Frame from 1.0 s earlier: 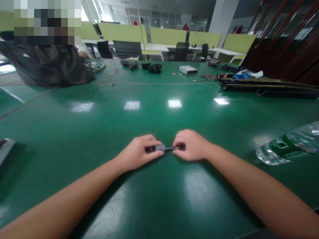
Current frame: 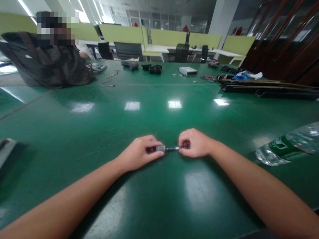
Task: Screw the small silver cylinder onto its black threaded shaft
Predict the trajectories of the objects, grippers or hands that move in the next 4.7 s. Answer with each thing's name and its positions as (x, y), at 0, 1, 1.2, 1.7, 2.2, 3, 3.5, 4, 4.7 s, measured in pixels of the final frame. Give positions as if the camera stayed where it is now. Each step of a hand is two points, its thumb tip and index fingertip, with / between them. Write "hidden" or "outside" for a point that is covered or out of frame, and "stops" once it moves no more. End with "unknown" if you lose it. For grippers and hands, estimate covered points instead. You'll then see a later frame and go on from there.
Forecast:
right hand: (180, 151)/(181, 150) (173, 152)/(168, 150) (171, 153)/(168, 150) (171, 153)/(169, 151) (172, 154)/(171, 152) (181, 149)/(182, 148) (176, 150)/(176, 149) (172, 152)/(167, 151) (169, 153)/(166, 151)

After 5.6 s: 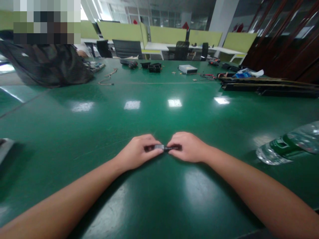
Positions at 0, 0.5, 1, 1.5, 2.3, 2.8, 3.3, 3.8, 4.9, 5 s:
right hand: (170, 152)/(168, 150) (172, 152)/(171, 151) (183, 147)/(181, 146) (176, 152)/(169, 148) (169, 151)/(165, 150) (170, 152)/(167, 150) (171, 152)/(170, 150) (175, 151)/(174, 150) (175, 151)/(170, 148) (174, 151)/(170, 148)

